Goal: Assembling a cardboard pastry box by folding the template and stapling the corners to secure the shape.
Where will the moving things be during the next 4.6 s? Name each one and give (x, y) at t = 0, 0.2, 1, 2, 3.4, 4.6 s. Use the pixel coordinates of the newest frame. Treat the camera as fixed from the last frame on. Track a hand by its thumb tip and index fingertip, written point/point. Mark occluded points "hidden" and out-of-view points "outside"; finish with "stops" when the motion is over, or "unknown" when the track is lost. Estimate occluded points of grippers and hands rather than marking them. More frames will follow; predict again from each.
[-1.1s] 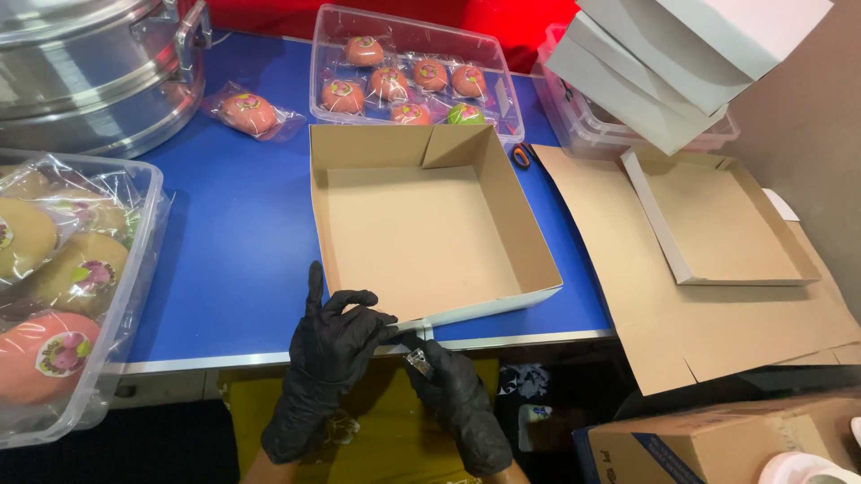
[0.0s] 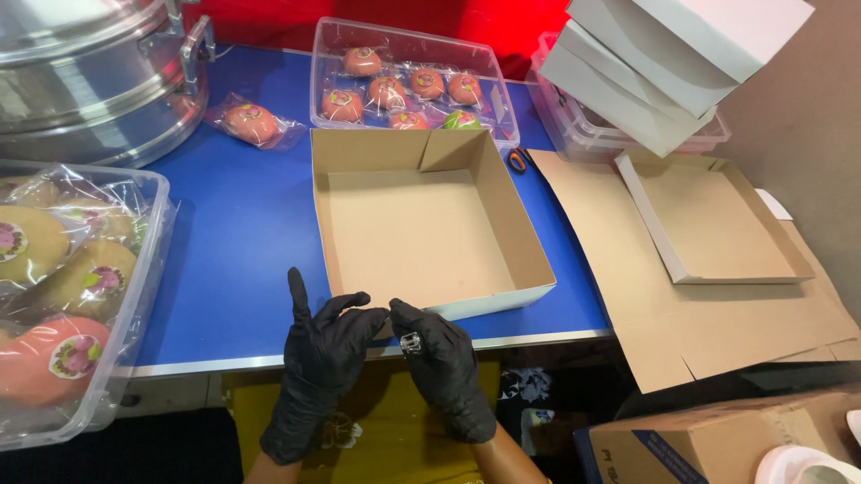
metal stapler: (412, 346) (415, 343) (491, 336) (440, 319) (407, 299) (436, 287)
left hand: (370, 324)/(333, 292) (356, 330)/(370, 311) (379, 321)/(379, 316) (380, 328)/(379, 312) stops
right hand: (403, 334)/(400, 312) (407, 329)/(396, 313) (475, 314)/(455, 301) (416, 337)/(412, 300) (379, 322)/(382, 297) (416, 310)/(408, 286)

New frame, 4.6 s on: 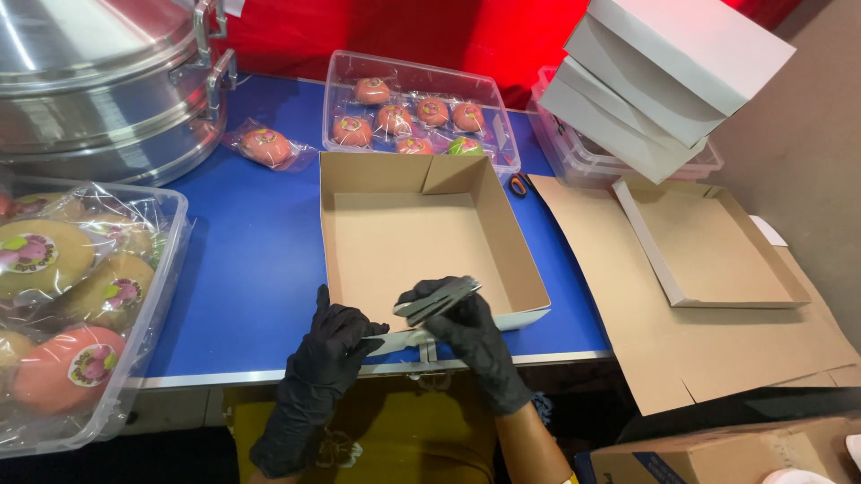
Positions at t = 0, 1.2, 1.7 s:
metal stapler: (439, 301) (518, 320) (537, 285)
left hand: (381, 343)/(379, 324) (380, 344)/(380, 321) (331, 311)/(319, 267)
right hand: (419, 322)/(412, 299) (530, 302)/(507, 292) (517, 287)/(525, 289)

